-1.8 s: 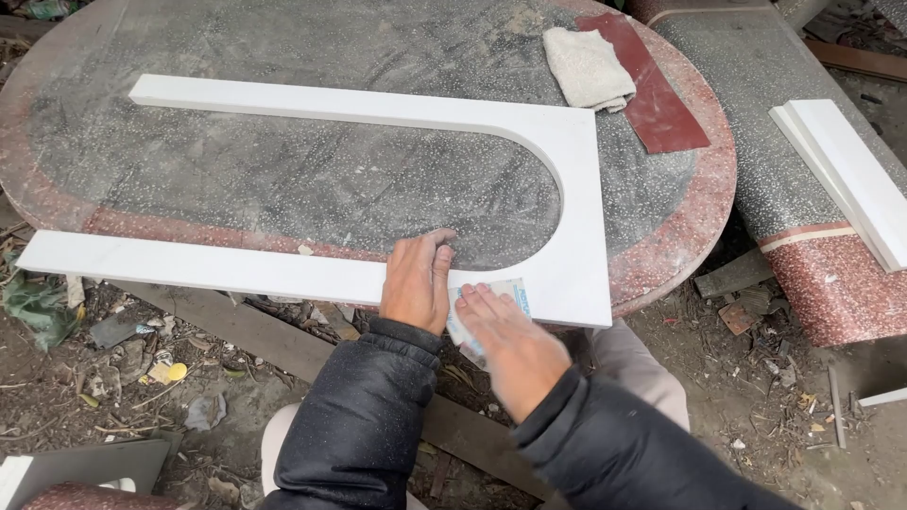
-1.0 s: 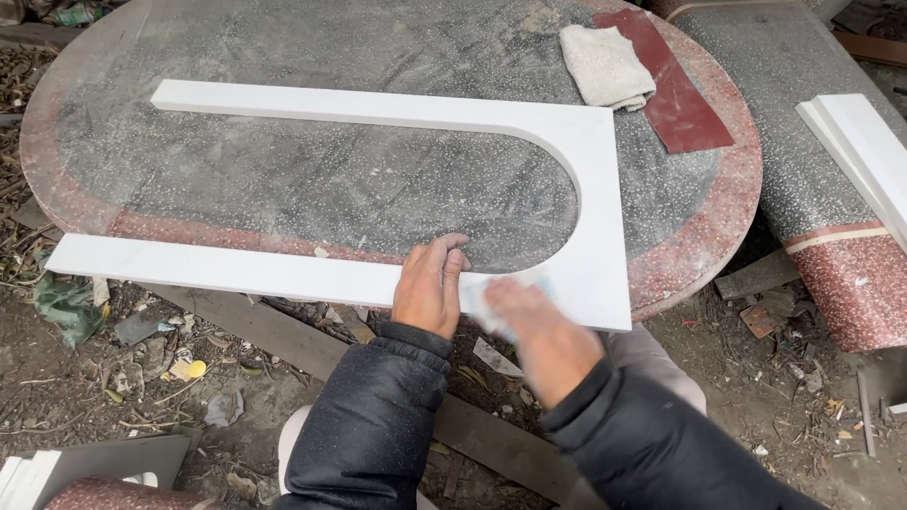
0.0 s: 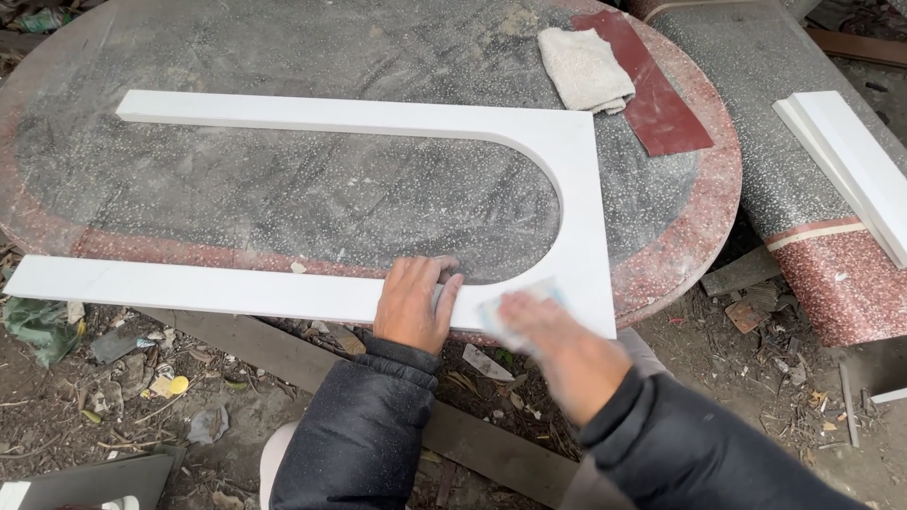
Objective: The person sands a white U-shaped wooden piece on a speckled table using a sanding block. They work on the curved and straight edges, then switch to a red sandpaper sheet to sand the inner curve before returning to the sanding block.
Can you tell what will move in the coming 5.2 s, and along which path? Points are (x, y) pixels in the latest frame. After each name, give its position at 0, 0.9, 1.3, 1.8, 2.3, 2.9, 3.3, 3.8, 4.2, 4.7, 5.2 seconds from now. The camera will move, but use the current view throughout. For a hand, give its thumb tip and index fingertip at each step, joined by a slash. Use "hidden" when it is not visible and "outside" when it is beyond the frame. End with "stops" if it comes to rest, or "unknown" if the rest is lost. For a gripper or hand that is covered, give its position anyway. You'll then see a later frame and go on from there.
small sandpaper with blue-printed backing: (522, 309) (542, 263) (522, 325) (568, 335) (599, 330) (632, 311) (575, 291) (555, 344) (644, 282) (585, 292) (554, 312)
left hand: (458, 280)/(454, 268) (433, 276)/(447, 251) (447, 267)/(445, 261) (451, 271)/(448, 264) (451, 272)/(446, 265) (466, 283)/(453, 270) stops
right hand: (544, 344)/(504, 311) (554, 298)/(524, 258) (561, 359)/(499, 319) (602, 368)/(552, 328) (634, 376)/(585, 320) (656, 312)/(646, 296) (605, 326)/(575, 279) (600, 372)/(557, 337) (667, 318)/(644, 284) (572, 339)/(562, 299) (543, 363)/(531, 324)

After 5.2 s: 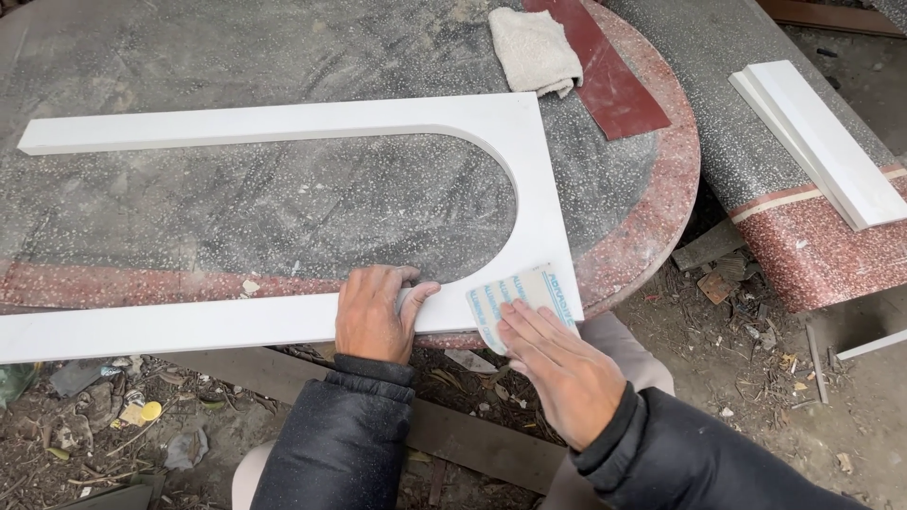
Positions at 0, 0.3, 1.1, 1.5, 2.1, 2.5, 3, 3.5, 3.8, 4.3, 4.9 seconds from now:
small sandpaper with blue-printed backing: (520, 309) (541, 290) (550, 272) (522, 332) (564, 269) (575, 272) (563, 281) (576, 269) (575, 276) (529, 300) (563, 245)
right hand: (514, 362)/(498, 324) (559, 331)/(537, 307) (560, 309)/(552, 273) (550, 335)/(535, 313) (578, 306)/(557, 279) (586, 308)/(572, 282) (577, 318)/(570, 303) (581, 306)/(594, 321) (579, 313)/(593, 320) (557, 328)/(555, 320) (581, 283)/(604, 286)

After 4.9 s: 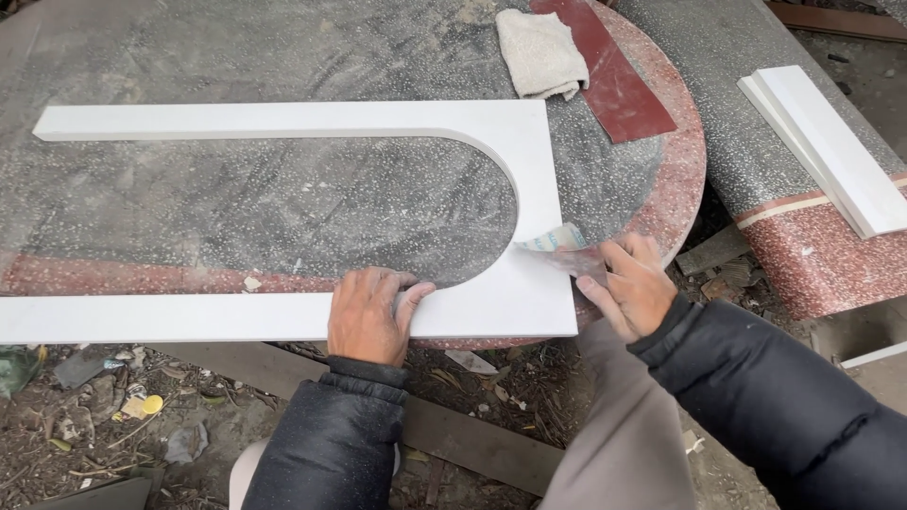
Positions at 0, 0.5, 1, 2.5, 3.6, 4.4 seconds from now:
small sandpaper with blue-printed backing: (564, 249) (543, 297) (523, 309) (582, 283) (587, 251) (511, 226)
right hand: (581, 289)/(605, 292) (574, 328)/(586, 324) (546, 352)/(561, 349) (583, 323)/(607, 335) (593, 284)/(628, 300) (534, 267)/(527, 231)

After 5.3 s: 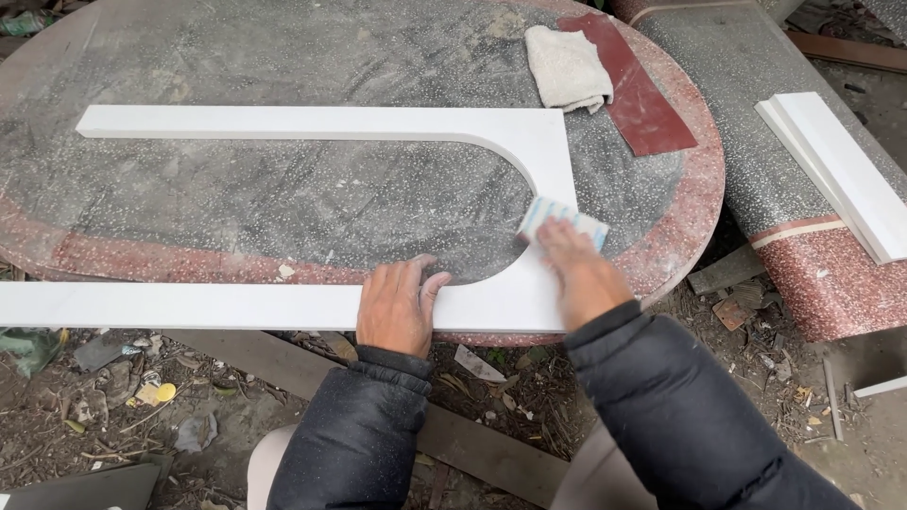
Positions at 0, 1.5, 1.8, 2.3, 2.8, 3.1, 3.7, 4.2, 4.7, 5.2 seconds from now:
white U-shaped wooden piece: (557, 201) (557, 212) (555, 213) (609, 176) (655, 200) (651, 199) (651, 199) (647, 200) (650, 202) (638, 194)
small sandpaper with blue-printed backing: (563, 228) (505, 321) (514, 320) (558, 305) (623, 316) (464, 312) (349, 294) (501, 290) (589, 305) (516, 291)
left hand: (448, 277)/(432, 264) (502, 379)/(497, 314) (478, 343)/(517, 301) (508, 315)/(572, 286) (596, 331)/(629, 304) (422, 340)/(456, 295) (322, 336)/(339, 287) (483, 315)/(504, 280) (599, 337)/(581, 294) (502, 319)/(505, 279)
right hand: (555, 264)/(543, 233) (517, 367)/(512, 329) (595, 314)/(565, 344) (638, 285)/(617, 311) (685, 303)/(677, 306) (685, 303)/(671, 320) (685, 301)/(676, 320) (685, 302)/(676, 324) (621, 267)/(660, 236) (622, 266)/(668, 228)

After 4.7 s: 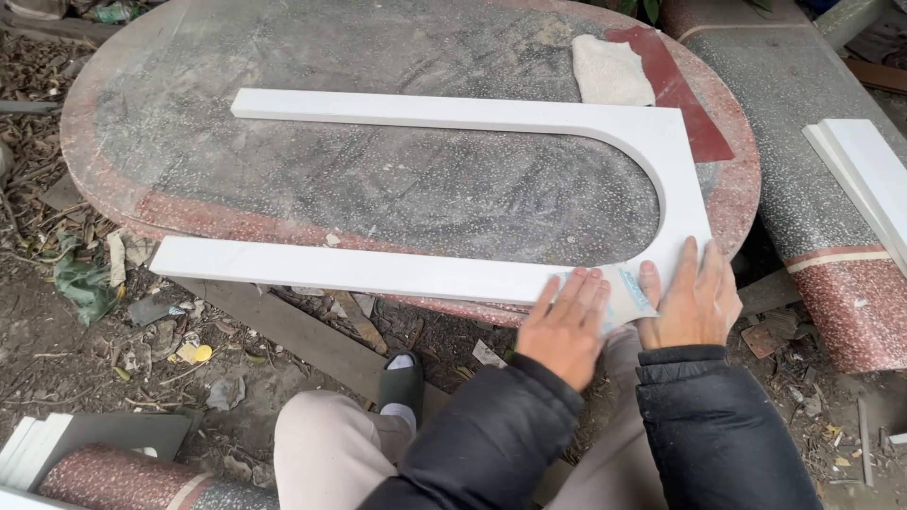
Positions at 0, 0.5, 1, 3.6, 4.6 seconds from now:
white U-shaped wooden piece: (682, 205) (670, 196) (676, 198) (712, 183) (720, 193)
small sandpaper with blue-printed backing: (612, 296) (543, 277) (411, 266) (234, 235) (223, 232)
left hand: (619, 327)/(605, 285) (527, 302)/(534, 264) (402, 285)/(409, 252) (252, 260)/(267, 232) (254, 248)/(229, 227)
right hand: (647, 264)/(689, 240) (648, 262)/(697, 231) (658, 266)/(703, 233) (666, 250)/(731, 221) (654, 255)/(724, 223)

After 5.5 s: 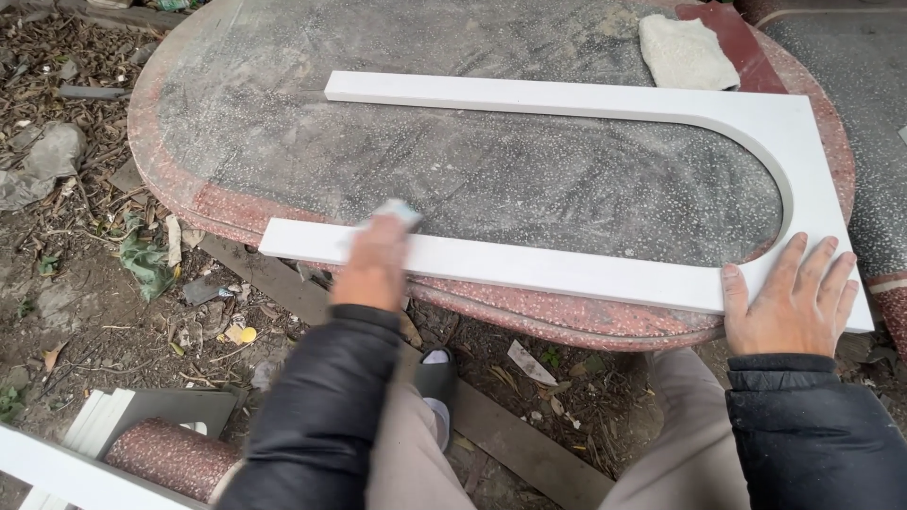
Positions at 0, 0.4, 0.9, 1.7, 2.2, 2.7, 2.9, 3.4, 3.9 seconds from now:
small sandpaper with blue-printed backing: (390, 222) (541, 274) (539, 266) (523, 269) (544, 270) (562, 264) (332, 232) (333, 211) (330, 208)
left hand: (388, 243)/(419, 213) (566, 318)/(555, 269) (556, 305)/(549, 275) (543, 306)/(557, 287) (574, 295)/(556, 267) (596, 298)/(576, 264) (356, 253)/(358, 226) (341, 229)/(347, 209) (338, 223)/(339, 202)

